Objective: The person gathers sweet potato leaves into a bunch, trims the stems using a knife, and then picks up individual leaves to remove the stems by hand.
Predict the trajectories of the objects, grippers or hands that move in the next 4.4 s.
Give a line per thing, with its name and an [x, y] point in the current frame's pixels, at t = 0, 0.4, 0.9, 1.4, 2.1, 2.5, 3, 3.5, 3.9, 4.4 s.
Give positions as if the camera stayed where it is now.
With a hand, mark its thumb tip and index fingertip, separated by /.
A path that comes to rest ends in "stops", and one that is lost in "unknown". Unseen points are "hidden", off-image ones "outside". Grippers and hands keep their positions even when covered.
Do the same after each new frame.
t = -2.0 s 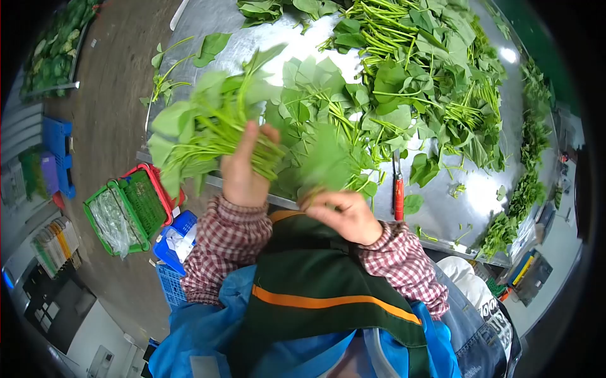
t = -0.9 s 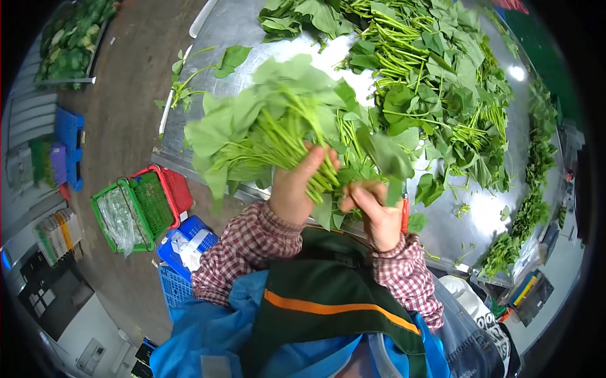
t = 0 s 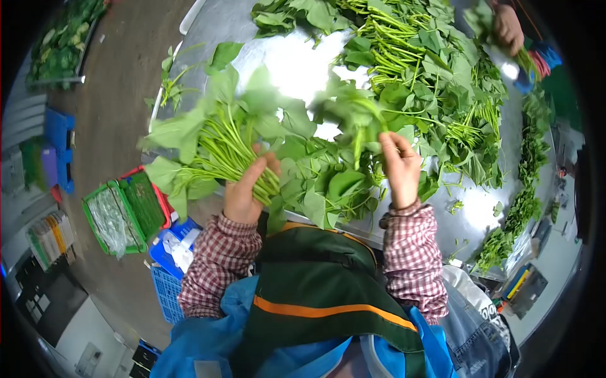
bunch of sweet potato leaves: [218, 142] [230, 134] [304, 131] [245, 122] [247, 114] [487, 197] [500, 193] [508, 219] [508, 236] [520, 183]
left hand: [261, 157]/[262, 145] [296, 169]/[287, 150] [341, 189]/[336, 169] [263, 130]/[264, 125] [289, 153]/[290, 143] [395, 222]/[416, 191] [495, 182]/[497, 153] [503, 165]/[488, 156] [500, 206]/[502, 182] [441, 146]/[441, 134]
right hand: [385, 135]/[381, 138] [382, 167]/[389, 159] [339, 193]/[340, 190] [326, 172]/[337, 147] [370, 163]/[393, 138] [446, 181]/[433, 169] [455, 205]/[450, 185] [462, 207]/[464, 193] [474, 212]/[472, 200] [501, 185]/[503, 180]

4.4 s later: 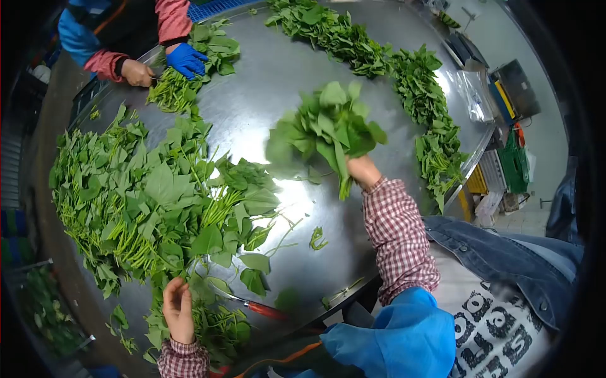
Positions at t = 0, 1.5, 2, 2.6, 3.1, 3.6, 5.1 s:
bunch of sweet potato leaves: [329, 132] [367, 106] hidden hidden hidden hidden hidden
bunch of sweet potato leaves: [232, 198] [219, 199] [230, 222] [183, 356] [185, 343] [173, 284] [196, 352]
left hand: [186, 293]/[180, 282] [208, 257]/[194, 232] [221, 329]/[202, 309] [157, 357]/[154, 347] [162, 345]/[158, 334] [145, 296]/[143, 282] outside/[172, 359]
right hand: [333, 153]/[336, 136] [234, 194]/[214, 190] [252, 255]/[240, 227] [166, 251]/[133, 250] [145, 232]/[115, 229] [144, 291]/[117, 269] outside

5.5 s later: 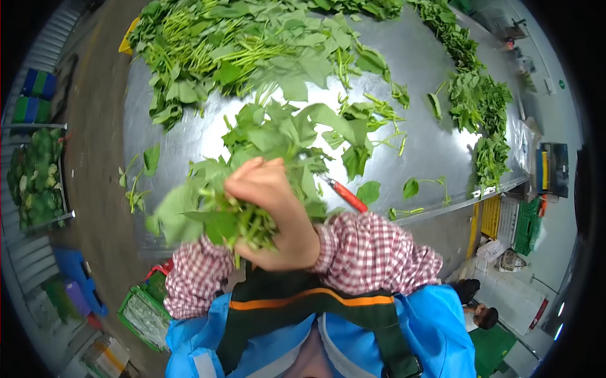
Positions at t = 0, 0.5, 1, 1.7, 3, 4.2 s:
bunch of sweet potato leaves: [241, 208] [217, 232] [245, 226] [244, 233] [288, 115] [288, 115]
red-handled knife: [338, 188] [331, 180] [254, 200] [290, 174] [394, 152] [362, 161]
left hand: [229, 180]/[254, 154] [211, 226]/[220, 179] [232, 214]/[242, 196] [247, 222]/[242, 213] [236, 221]/[251, 209] [289, 182]/[287, 175]
right hand: [239, 241]/[232, 177] [341, 193]/[338, 174] [271, 202]/[259, 187] [299, 182]/[286, 161] [392, 163]/[400, 150] [283, 147]/[280, 145]

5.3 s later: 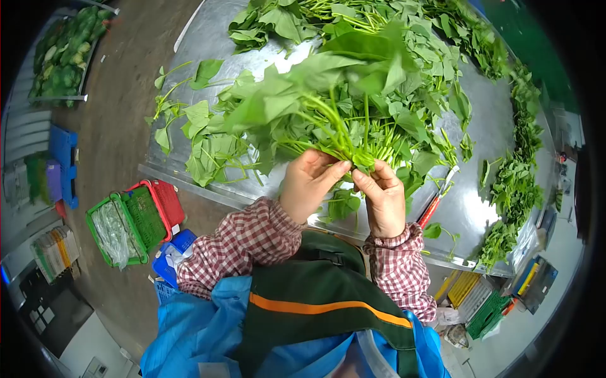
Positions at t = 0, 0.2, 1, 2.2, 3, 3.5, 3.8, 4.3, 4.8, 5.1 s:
bunch of sweet potato leaves: [303, 109] [287, 113] [151, 158] [198, 160] [172, 160] [198, 156] [210, 153] [197, 143] [203, 136] [172, 133]
left hand: [344, 165]/[342, 155] [337, 163]/[335, 152] [168, 168]/[184, 153] [251, 177]/[270, 165] [203, 171]/[217, 156] [253, 174]/[259, 162] [260, 171]/[266, 164] [233, 170]/[247, 163] [231, 145]/[243, 137] [202, 140]/[215, 128]
right hand: [359, 174]/[360, 158] [355, 174]/[359, 162] [323, 164]/[328, 150] [259, 177]/[258, 166] [323, 158]/[325, 144] [311, 164]/[309, 154] [289, 182]/[288, 175] [279, 164]/[274, 165] [330, 121]/[342, 114] [351, 155]/[349, 157]

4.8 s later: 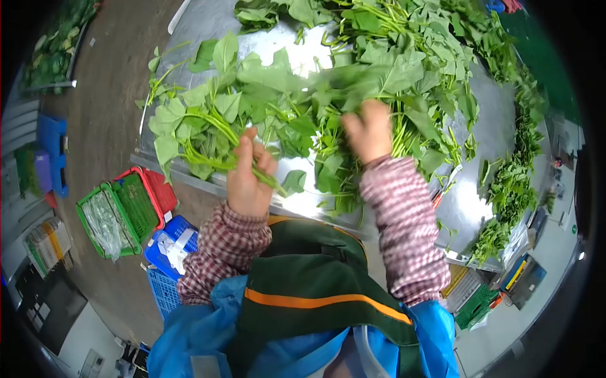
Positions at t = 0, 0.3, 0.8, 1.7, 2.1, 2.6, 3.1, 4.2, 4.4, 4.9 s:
bunch of sweet potato leaves: [208, 128] [173, 125] [188, 122] [167, 122] [246, 124] [250, 125] [229, 125] [284, 120] [241, 121] [224, 119]
left hand: [241, 139]/[255, 129] [210, 133]/[223, 119] [248, 132]/[251, 122] [203, 125]/[215, 114] [305, 161]/[302, 154] [297, 175]/[290, 159] [290, 151]/[279, 155] [330, 174]/[340, 169] [301, 155]/[314, 154] [266, 138]/[281, 132]
right hand: [347, 115]/[359, 108] [367, 153]/[364, 153] [368, 139]/[366, 135] [349, 136]/[363, 118] [323, 166]/[331, 154] [363, 156]/[363, 151] [340, 172]/[338, 166] [342, 175]/[336, 168] [353, 186]/[350, 177] [361, 192]/[350, 181]

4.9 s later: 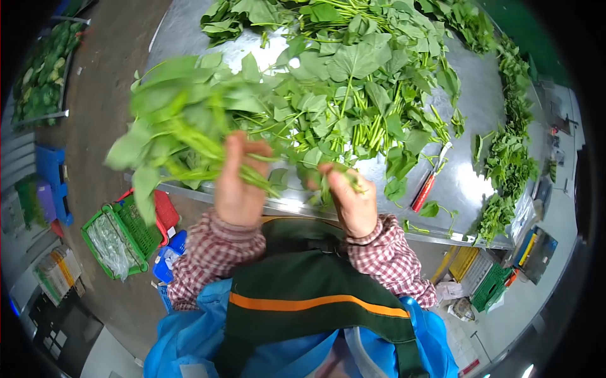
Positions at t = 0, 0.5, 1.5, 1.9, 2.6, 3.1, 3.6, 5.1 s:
bunch of sweet potato leaves: [189, 128] [194, 129] [291, 20] [330, 41] [319, 32] [277, 109] [171, 121] [272, 124]
leafy sweet potato sprig: hidden hidden [399, 112] [425, 114] [434, 97] [353, 113] [339, 188] hidden
left hand: [229, 139]/[245, 132] [241, 139]/[251, 137] [279, 58]/[278, 44] [275, 40]/[296, 24] [274, 36]/[280, 21] [337, 156]/[324, 152] [219, 128]/[222, 126] [323, 163]/[321, 158]
right hand: [331, 178]/[320, 170] [400, 130]/[398, 130] [382, 141]/[386, 134] [424, 146]/[418, 146] [422, 158]/[420, 146] [338, 185]/[340, 168] [293, 194]/[292, 185] [373, 155]/[366, 151]

